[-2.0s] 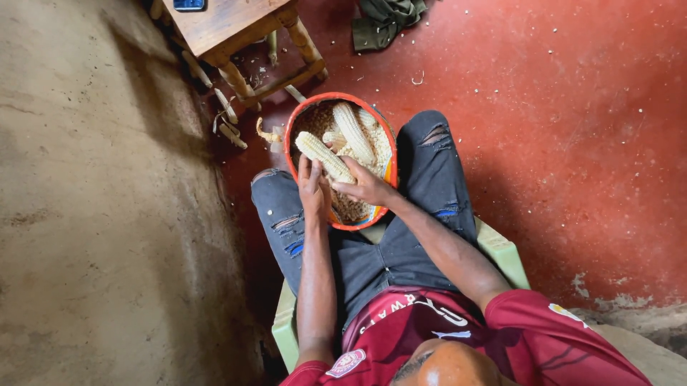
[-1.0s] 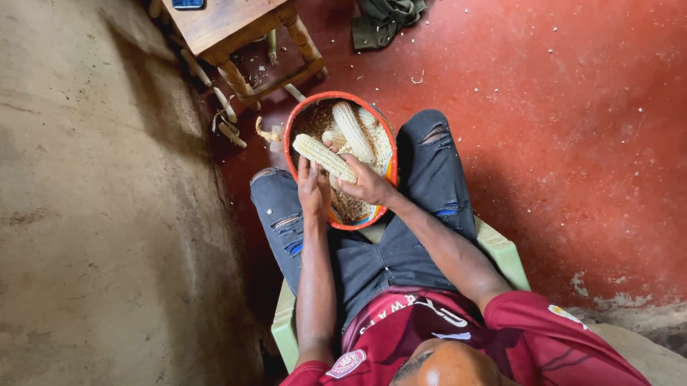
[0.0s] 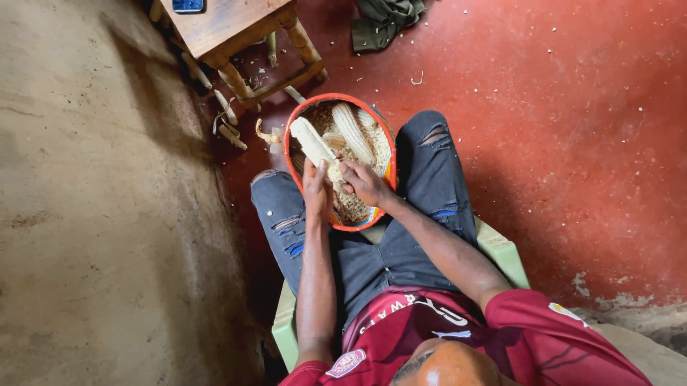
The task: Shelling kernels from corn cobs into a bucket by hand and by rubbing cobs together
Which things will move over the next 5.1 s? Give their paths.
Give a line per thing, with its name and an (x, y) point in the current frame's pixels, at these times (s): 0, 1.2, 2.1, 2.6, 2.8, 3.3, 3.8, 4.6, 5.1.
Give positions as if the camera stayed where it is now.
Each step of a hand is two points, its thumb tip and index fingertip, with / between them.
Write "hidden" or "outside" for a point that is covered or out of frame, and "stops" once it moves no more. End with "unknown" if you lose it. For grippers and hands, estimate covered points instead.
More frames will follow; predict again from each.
white corn cob: (317, 150) (315, 148) (316, 149) (318, 150) (318, 155) (317, 158) (324, 159) (318, 166) (315, 167)
left hand: (325, 163)/(320, 143) (334, 169)/(316, 151) (335, 164)/(323, 156) (325, 160)/(319, 144) (320, 159)/(313, 143) (332, 165)/(323, 148) (331, 167)/(323, 147) (318, 158)/(313, 152) (311, 158)/(312, 152)
right hand: (339, 163)/(340, 183) (343, 161)/(342, 167) (342, 162)/(341, 166) (329, 177)/(334, 172) (333, 174)/(336, 181) (342, 162)/(340, 179) (335, 188)/(329, 170) (328, 188)/(323, 162) (331, 181)/(337, 187)

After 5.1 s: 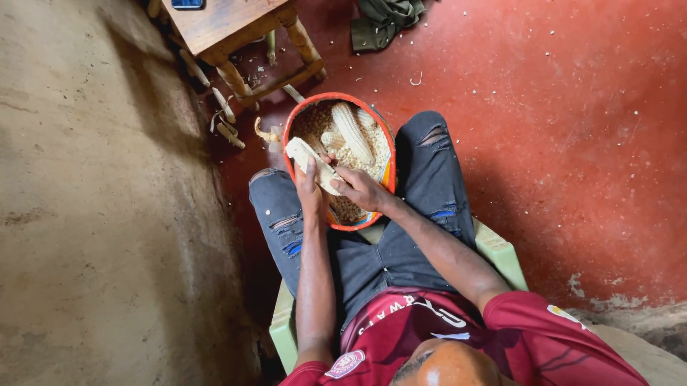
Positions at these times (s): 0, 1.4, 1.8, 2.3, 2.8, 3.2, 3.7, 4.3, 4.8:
white corn cob: (316, 166) (318, 163) (315, 150) (320, 159) (313, 157) (313, 157) (314, 157) (320, 154) (319, 163)
left hand: (312, 157)/(312, 151) (314, 145)/(298, 143) (304, 133)/(311, 126) (300, 139)/(306, 133) (297, 137)/(311, 130) (294, 140)/(310, 128) (292, 142)/(312, 128) (305, 140)/(311, 129) (296, 144)/(315, 138)
right hand: (332, 180)/(337, 186) (327, 173)/(323, 162) (326, 151)/(324, 161) (331, 160)/(334, 173) (326, 169)/(321, 160) (332, 158)/(327, 164) (335, 163)/(331, 166) (322, 171)/(322, 149) (327, 166)/(320, 165)

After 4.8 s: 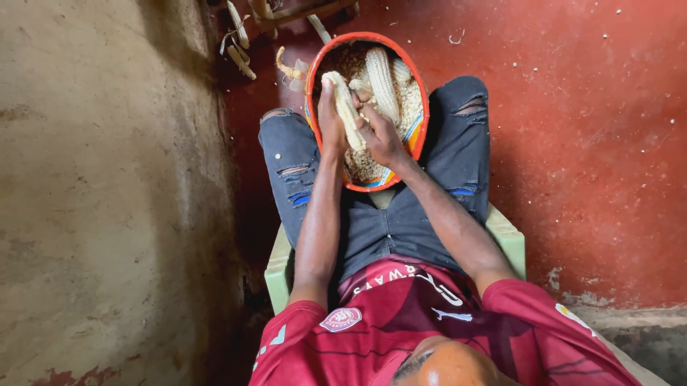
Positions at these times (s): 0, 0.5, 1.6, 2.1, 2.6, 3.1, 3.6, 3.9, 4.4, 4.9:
white corn cob: (346, 110) (355, 115) (371, 126) (370, 127) (368, 127) (363, 126) (362, 129) (362, 128) (353, 128) (350, 127)
left hand: (325, 83)/(346, 81) (343, 84)/(353, 76) (358, 92)/(373, 77) (356, 94)/(372, 91) (347, 94)/(362, 96) (340, 86)/(351, 92) (339, 86)/(350, 94) (349, 87)/(356, 93) (327, 85)/(337, 90) (316, 84)/(334, 85)
right hand: (356, 117)/(347, 114) (365, 110)/(362, 121) (375, 89)/(357, 101) (366, 92)/(354, 93) (361, 98)/(350, 96) (359, 104)/(350, 98) (364, 107)/(366, 129) (354, 108)/(349, 111) (353, 118)/(359, 132) (355, 122)/(347, 115)

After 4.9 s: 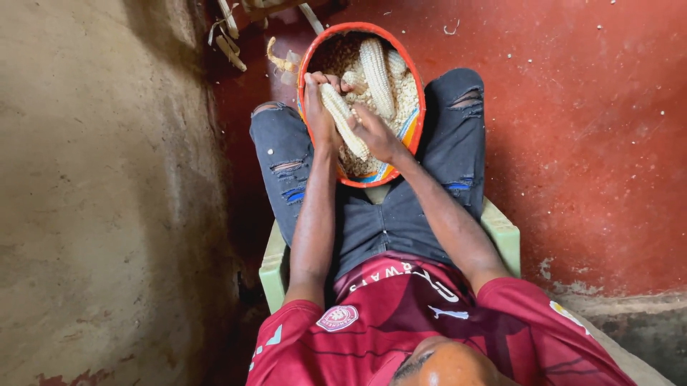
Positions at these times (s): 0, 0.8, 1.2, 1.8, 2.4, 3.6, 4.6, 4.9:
white corn cob: (343, 121) (343, 103) (335, 102) (333, 102) (345, 105) (354, 115) (362, 119) (362, 120)
left hand: (307, 77)/(326, 78) (323, 78)/(345, 81) (308, 78)/(340, 81) (309, 77)/(333, 84) (325, 77)/(339, 86) (338, 80)/(362, 82) (339, 87)/(364, 82) (343, 85)/(358, 69)
right hand: (348, 116)/(340, 109) (355, 110)/(358, 124) (352, 111)/(351, 117) (345, 122)/(346, 113) (353, 111)/(348, 112) (351, 98)/(346, 84) (374, 87)/(361, 102) (356, 85)/(357, 102)

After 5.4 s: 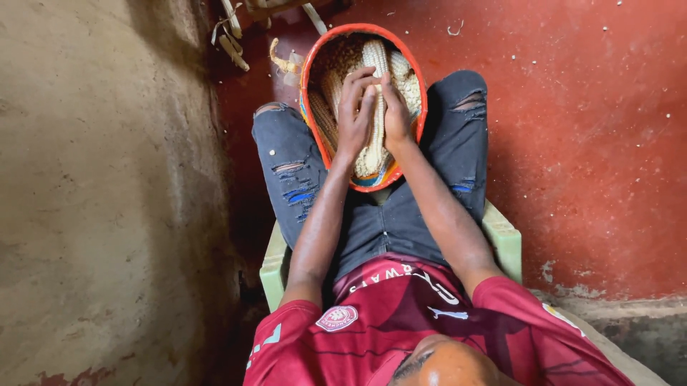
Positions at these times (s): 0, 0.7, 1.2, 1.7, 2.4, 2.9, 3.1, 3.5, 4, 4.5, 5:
white corn cob: (375, 127) (368, 129) (368, 133) (366, 130) (366, 127) (355, 127) (351, 130) (352, 134) (350, 132) (357, 122) (345, 122)
left hand: (371, 89)/(382, 82) (356, 83)/(371, 92) (345, 84)/(364, 93) (348, 83)/(365, 94) (339, 87)/(357, 99) (321, 84)/(342, 96) (314, 83)/(338, 96) (315, 83)/(337, 97) (314, 79)/(335, 94) (337, 85)/(356, 81) (316, 77)/(338, 89)
right hand: (386, 76)/(369, 78) (367, 90)/(352, 81) (372, 89)/(354, 82) (369, 84)/(349, 81) (367, 87)/(362, 115) (345, 110)/(344, 103) (346, 116)/(350, 124) (358, 100)/(355, 123) (355, 117)/(360, 139) (363, 120)/(368, 134) (356, 129)/(368, 140)

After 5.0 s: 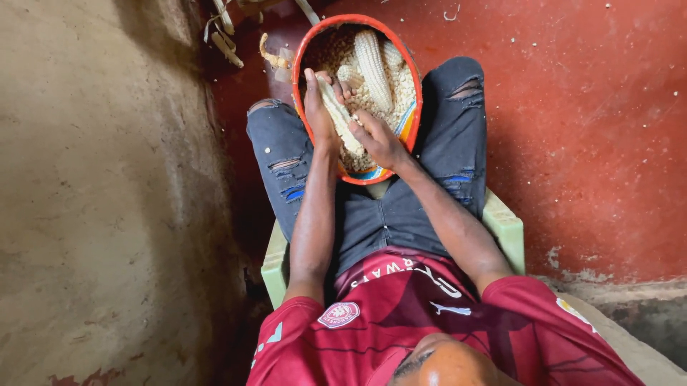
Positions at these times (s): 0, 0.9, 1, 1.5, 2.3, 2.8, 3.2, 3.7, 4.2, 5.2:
white corn cob: (339, 117) (335, 114) (335, 114) (338, 116) (346, 124) (351, 124) (350, 124) (353, 123) (350, 125) (355, 121)
left hand: (307, 72)/(331, 83) (295, 76)/(322, 78) (297, 77)/(324, 79) (300, 76)/(325, 80) (327, 72)/(338, 79) (328, 70)/(341, 80) (320, 72)/(348, 85) (330, 69)/(352, 85) (327, 71)/(346, 87) (338, 80)/(361, 68)
right hand: (350, 124)/(364, 134) (349, 128)/(343, 120) (348, 127)/(346, 118) (360, 113)/(351, 127) (343, 128)/(358, 135) (357, 110)/(363, 131) (353, 109)/(347, 120) (349, 93)/(344, 89) (345, 100)/(342, 116) (341, 91)/(340, 96)

